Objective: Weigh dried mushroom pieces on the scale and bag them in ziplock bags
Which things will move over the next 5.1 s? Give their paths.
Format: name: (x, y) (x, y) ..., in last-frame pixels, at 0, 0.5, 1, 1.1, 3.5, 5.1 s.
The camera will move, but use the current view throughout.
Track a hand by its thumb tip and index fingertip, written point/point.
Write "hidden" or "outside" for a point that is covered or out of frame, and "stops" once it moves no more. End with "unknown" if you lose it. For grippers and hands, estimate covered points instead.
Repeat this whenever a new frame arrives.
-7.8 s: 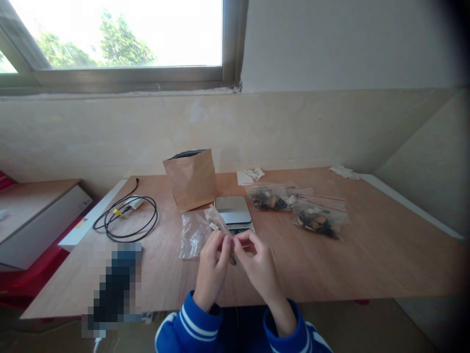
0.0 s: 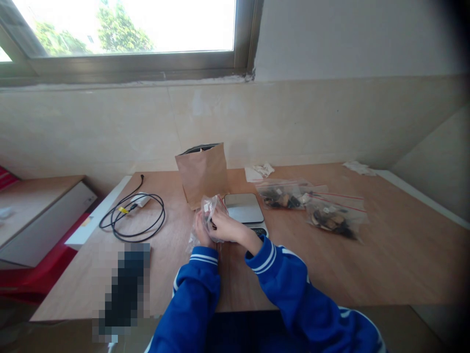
clump of dark dried mushroom pieces: (212, 224) (217, 213) (216, 191) (218, 174) hidden hidden
right hand: (208, 226)/(202, 217) (214, 220)/(207, 213) (216, 188)/(215, 177) (216, 176)/(216, 165) (223, 190)/(224, 195) (215, 179)/(216, 178)

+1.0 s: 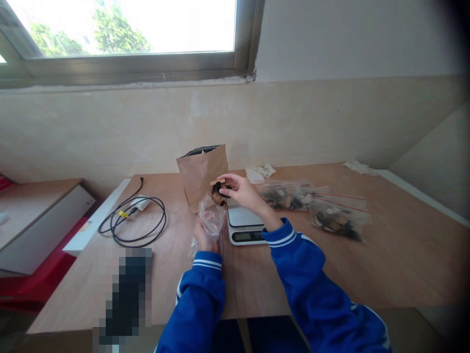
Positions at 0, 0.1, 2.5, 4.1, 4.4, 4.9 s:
clear ziplock bag with red seal: (211, 216) (211, 216) (207, 217) hidden (230, 223) (233, 232)
clump of dark dried mushroom pieces: (219, 193) (220, 176) hidden hidden hidden hidden
right hand: (219, 190)/(217, 179) (218, 178)/(218, 167) (226, 192)/(227, 197) (218, 181)/(219, 179) (241, 193)/(236, 194) (244, 237)/(244, 220)

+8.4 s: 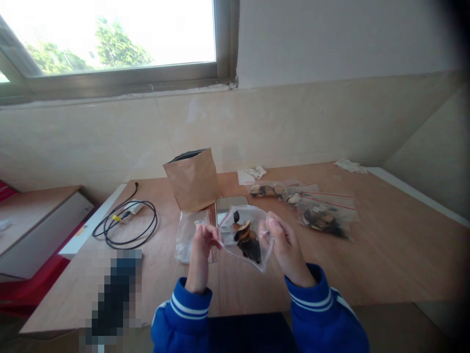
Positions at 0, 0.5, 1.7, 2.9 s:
clear ziplock bag with red seal: (245, 238) (218, 217) (205, 217) (199, 213)
dark dried mushroom pieces: (250, 250) hidden (209, 217) (199, 152)
handful of brown dried mushroom slices: (244, 233) (213, 219) hidden (198, 221)
left hand: (207, 225)/(218, 240) (201, 210)/(215, 210) (198, 214)/(205, 212) (195, 215)/(203, 214)
right hand: (270, 217)/(268, 237) (239, 208)/(237, 208) (205, 221)/(198, 217) (197, 158)/(192, 150)

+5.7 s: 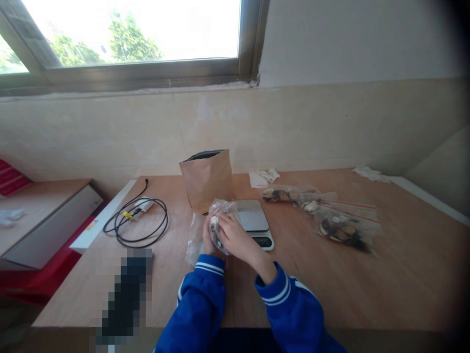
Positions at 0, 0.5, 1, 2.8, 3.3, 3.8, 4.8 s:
handful of brown dried mushroom slices: (217, 233) (214, 239) (221, 221) hidden hidden hidden hidden
small tan dried mushroom pieces: hidden hidden hidden (213, 227) (213, 227) (220, 222) (229, 215)
right hand: (220, 228)/(207, 221) (212, 251)/(204, 231) (212, 227)/(213, 216) (212, 172)/(203, 174) (208, 236)/(204, 224) (214, 229)/(214, 224) (224, 216)/(226, 211)

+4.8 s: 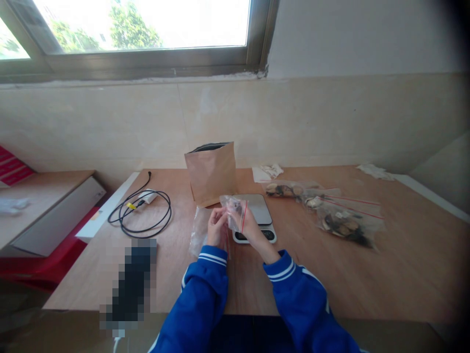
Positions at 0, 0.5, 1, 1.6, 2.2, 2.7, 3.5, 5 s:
clear ziplock bag with red seal: (234, 213) (227, 211) (221, 210) (220, 212) (220, 212) (219, 212) (218, 212) (243, 232)
small tan dried mushroom pieces: (233, 208) (234, 171) (206, 144) (208, 149) (208, 151) (213, 149) hidden hidden
right hand: (228, 208)/(230, 204) (225, 171)/(228, 168) (199, 147)/(198, 144) (201, 152)/(202, 152) (206, 154)/(201, 149) (203, 146)/(206, 156) (194, 155)/(209, 168) (266, 199)/(262, 211)

